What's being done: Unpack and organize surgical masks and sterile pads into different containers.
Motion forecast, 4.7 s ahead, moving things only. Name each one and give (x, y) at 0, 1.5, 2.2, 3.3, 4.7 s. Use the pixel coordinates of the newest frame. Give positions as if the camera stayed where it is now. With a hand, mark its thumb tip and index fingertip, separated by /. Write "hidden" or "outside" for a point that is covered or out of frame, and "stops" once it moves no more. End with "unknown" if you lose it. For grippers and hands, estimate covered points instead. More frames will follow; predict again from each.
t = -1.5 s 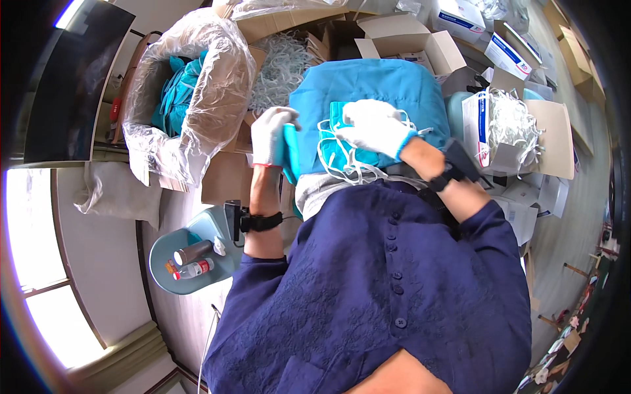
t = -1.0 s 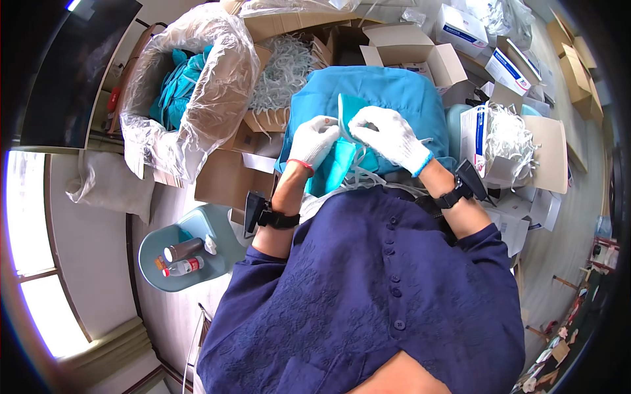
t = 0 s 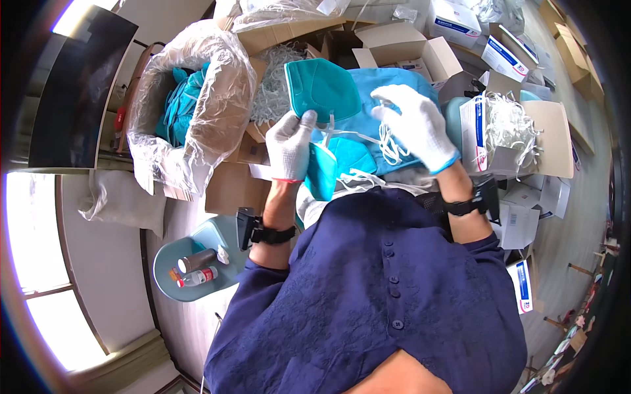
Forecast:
teal folded mask: (320, 172) (297, 175) hidden (317, 207) (320, 215)
teal folded mask: (321, 91) (315, 95) (326, 130) (340, 190) (346, 201)
teal folded mask: (352, 158) (352, 158) (352, 158) (335, 132) (334, 120)
bunch of white ear straps: (385, 158) (385, 158) (389, 129) (406, 126) (406, 126)
left hand: (309, 113)/(316, 117) (311, 113)/(318, 120) (310, 113)/(319, 115) (339, 147)/(341, 152) (330, 142)/(335, 135)
right hand: (377, 109)/(380, 98) (355, 123)/(351, 132) (359, 112)/(358, 125) (349, 160)/(354, 150) (353, 139)/(352, 134)

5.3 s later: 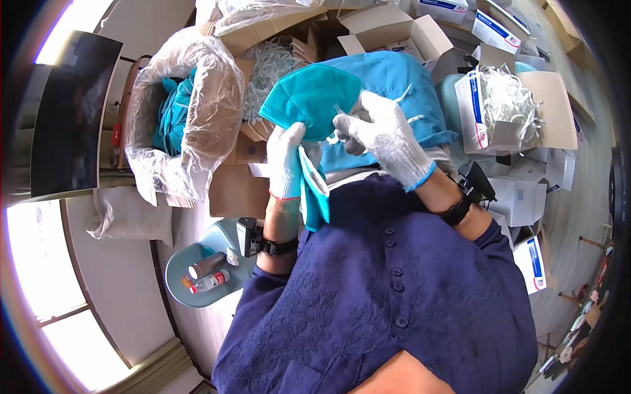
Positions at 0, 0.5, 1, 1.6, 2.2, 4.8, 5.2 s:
teal folded mask: (311, 205) (321, 217) (293, 212) (320, 197) (312, 193) hidden hidden
teal folded mask: (319, 192) (337, 206) (318, 194) (348, 182) (328, 173) hidden hidden
teal folded mask: (311, 100) (312, 122) (352, 113) (332, 120) (303, 97) hidden hidden
bunch of white ear straps: (399, 110) (399, 110) (399, 110) (399, 110) (399, 110) (363, 143) (538, 66)
left hand: (296, 121)/(309, 111) (324, 139)/(327, 136) (318, 141)/(311, 137) (331, 119)/(329, 124) (294, 116)/(298, 118) (352, 153)/(347, 131) (394, 160)/(406, 139)
right hand: (337, 120)/(342, 121) (381, 85)/(388, 78) (372, 89)/(369, 81) (336, 123)/(343, 107) (356, 105)/(357, 85) (380, 161)/(372, 153) (547, 70)/(547, 56)

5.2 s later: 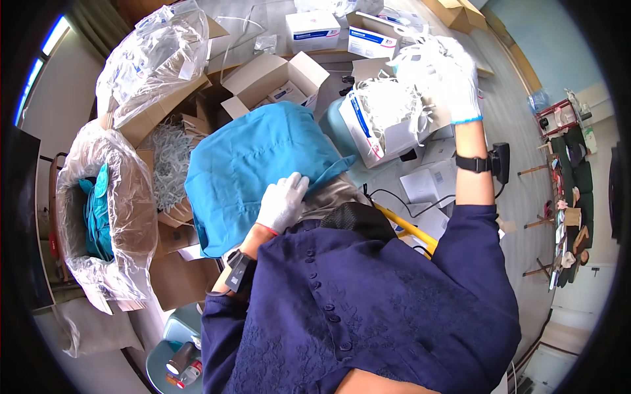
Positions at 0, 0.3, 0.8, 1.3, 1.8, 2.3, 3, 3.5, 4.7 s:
bunch of white ear straps: (414, 59) (416, 87) hidden hidden hidden hidden hidden hidden hidden
white and clear mask packet: hidden hidden hidden hidden hidden hidden (299, 105) (280, 80) (275, 175)
white and clear mask packet: hidden hidden hidden hidden hidden hidden hidden (282, 74) (261, 156)
left hand: (302, 205)/(306, 182) (306, 197)/(311, 190) (331, 199)/(332, 180) (188, 161)/(184, 165) (181, 172)/(175, 171) (245, 127)/(239, 131) (270, 146)/(272, 145) (269, 106)/(264, 100) (273, 167)/(266, 149)
right hand: (421, 60)/(420, 46) (435, 78)/(435, 70) (337, 115)/(334, 102) (294, 101)/(300, 101) (277, 109)/(273, 114) (281, 109)/(290, 111) (297, 116)/(304, 100) (282, 83)/(284, 75) (300, 160)/(294, 144)

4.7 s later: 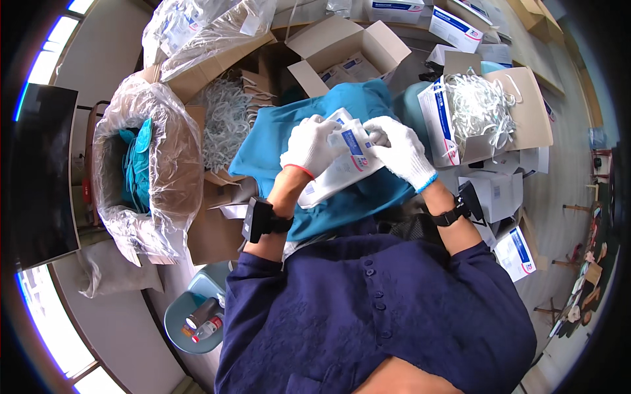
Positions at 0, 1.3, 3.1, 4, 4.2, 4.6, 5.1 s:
white and clear mask packet: (343, 158) (357, 199) (341, 224) (362, 218) (366, 214) (353, 220) (346, 225)
white and clear mask packet: (330, 133) (324, 163) (324, 163) (324, 163) (324, 163) (324, 163) (341, 139)
teal folded mask: hidden hidden (370, 205) (333, 188) (329, 188) (293, 144) (315, 165)
left hand: (342, 148)/(337, 126) (357, 168)/(356, 164) (345, 174)/(354, 174) (303, 184)/(299, 170) (319, 182)/(325, 166) (271, 125)/(284, 115) (337, 116)/(332, 110)
right hand: (374, 148)/(369, 128) (363, 153)/(362, 149) (353, 147)/(359, 143) (359, 153)/(364, 143) (361, 150)/(369, 146) (353, 176)/(352, 170) (358, 159)/(361, 145)

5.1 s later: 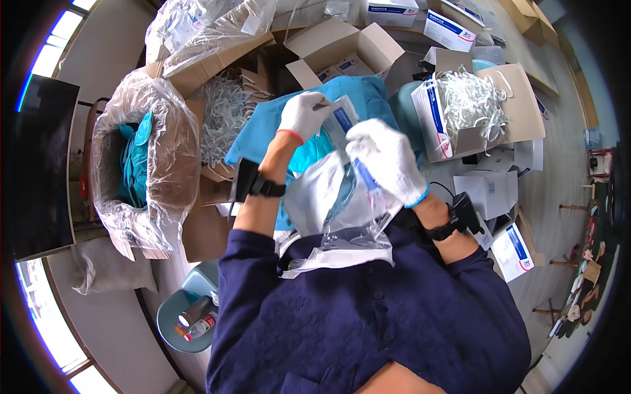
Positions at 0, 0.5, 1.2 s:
white and clear mask packet: (340, 212) (336, 212) (359, 179)
white and clear mask packet: (335, 123) (355, 173) (340, 160)
left hand: (332, 111)/(327, 106) (344, 145)/(346, 142) (253, 181)/(257, 188)
right hand: (352, 147)/(354, 134) (356, 128)/(361, 130) (393, 103)/(395, 103)

